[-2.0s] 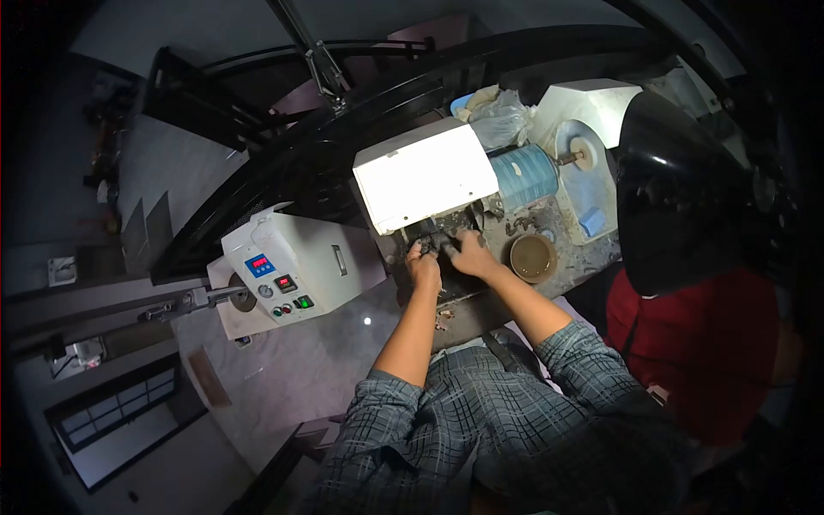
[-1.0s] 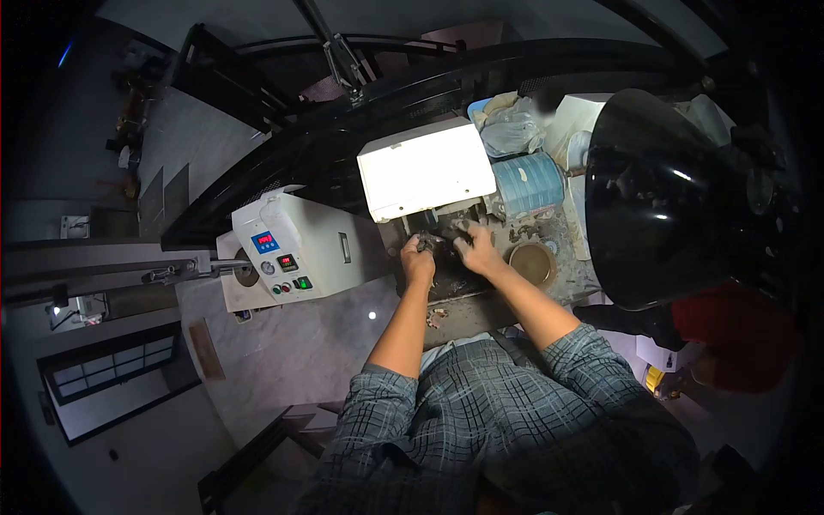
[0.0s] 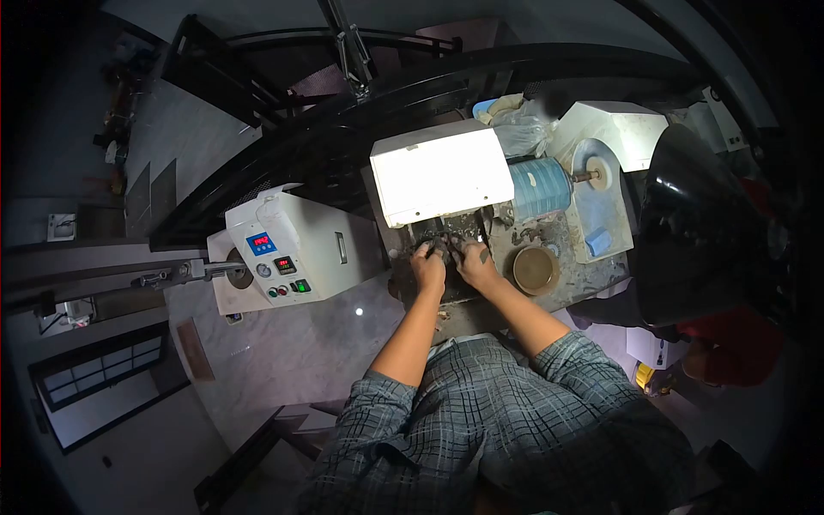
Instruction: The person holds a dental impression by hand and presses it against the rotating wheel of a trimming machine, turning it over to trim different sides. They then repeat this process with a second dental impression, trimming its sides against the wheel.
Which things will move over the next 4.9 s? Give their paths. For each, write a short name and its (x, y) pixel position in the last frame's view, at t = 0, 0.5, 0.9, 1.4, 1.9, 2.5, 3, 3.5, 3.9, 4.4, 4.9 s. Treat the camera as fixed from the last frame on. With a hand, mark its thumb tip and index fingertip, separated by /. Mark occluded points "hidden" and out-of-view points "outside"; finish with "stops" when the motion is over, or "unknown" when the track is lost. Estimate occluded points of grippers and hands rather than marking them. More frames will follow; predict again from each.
paste-covered dental impression: (438, 246) (435, 255) (438, 250) (440, 231) (441, 229) (443, 233) stops
left hand: (437, 246)/(437, 238) (433, 255)/(430, 245) (435, 252)/(434, 241) (431, 236)/(431, 230) (431, 234)/(430, 225) (432, 240)/(432, 233) (434, 234)/(429, 226) (426, 239)/(427, 233) (426, 239)/(424, 236) stops
right hand: (455, 250)/(458, 242) (457, 270)/(455, 258) (458, 254)/(457, 241) (459, 232)/(462, 226) (456, 231)/(462, 231) (450, 230)/(455, 234) (450, 228)/(456, 232) (450, 234)/(449, 234) (452, 227)/(455, 232) (453, 231)/(451, 232) (452, 234)/(451, 233)

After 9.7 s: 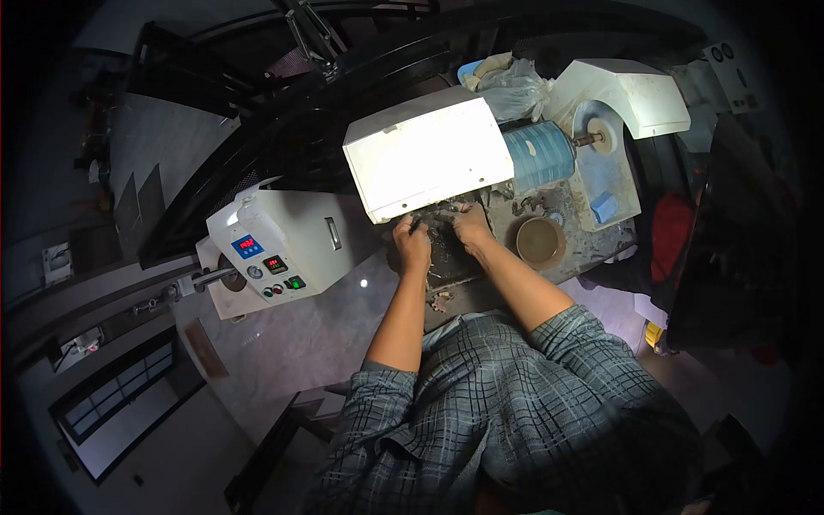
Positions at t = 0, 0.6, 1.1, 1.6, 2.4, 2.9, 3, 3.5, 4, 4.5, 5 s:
paste-covered dental impression: (433, 218) (433, 217) (431, 214) (432, 254) (473, 274) (461, 277) (456, 279) (441, 294) (429, 304) (415, 278) (419, 253)
left hand: (423, 225)/(411, 213) (422, 224)/(418, 213) (417, 220)/(413, 214) (431, 260)/(438, 248) (469, 281)/(475, 268) (455, 285)/(462, 271) (451, 289)/(457, 273) (435, 307)/(439, 293) (425, 317)/(428, 303) (414, 286)/(421, 278) (416, 256)/(412, 246)
right hand: (440, 210)/(447, 211) (444, 211)/(443, 210) (442, 211)/(441, 208) (458, 280)/(461, 247) (471, 285)/(481, 277) (464, 271)/(474, 258) (460, 271)/(468, 252) (454, 273)/(455, 247) (468, 250)/(471, 247) (458, 246)/(460, 218) (458, 253)/(460, 249)

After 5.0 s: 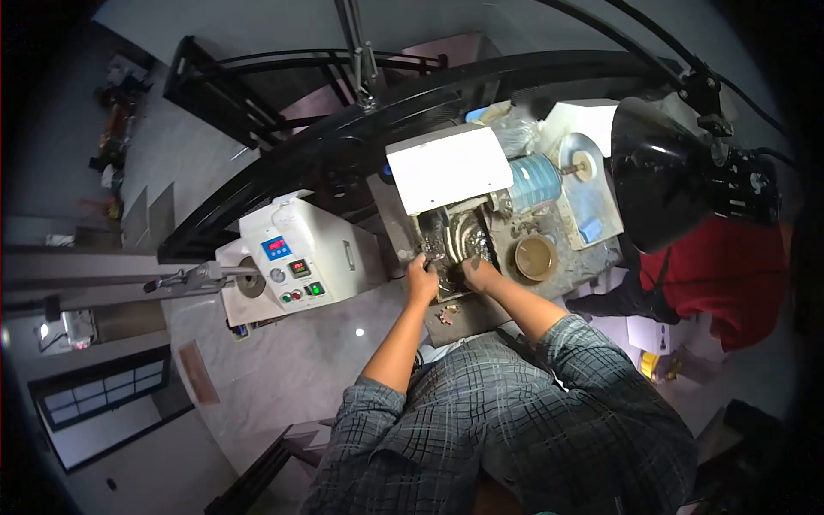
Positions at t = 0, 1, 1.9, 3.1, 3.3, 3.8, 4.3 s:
paste-covered dental impression: (434, 260) (445, 232) stops
left hand: (432, 262)/(428, 254) (438, 233)/(432, 227) (436, 236)/(431, 230) (439, 235)/(432, 229) (437, 233)/(433, 232) stops
right hand: (465, 265)/(467, 264) (458, 225)/(461, 231) (455, 226)/(462, 234) (453, 228)/(462, 230) (454, 227)/(463, 229) (456, 224)/(465, 227) (461, 226)/(465, 232)

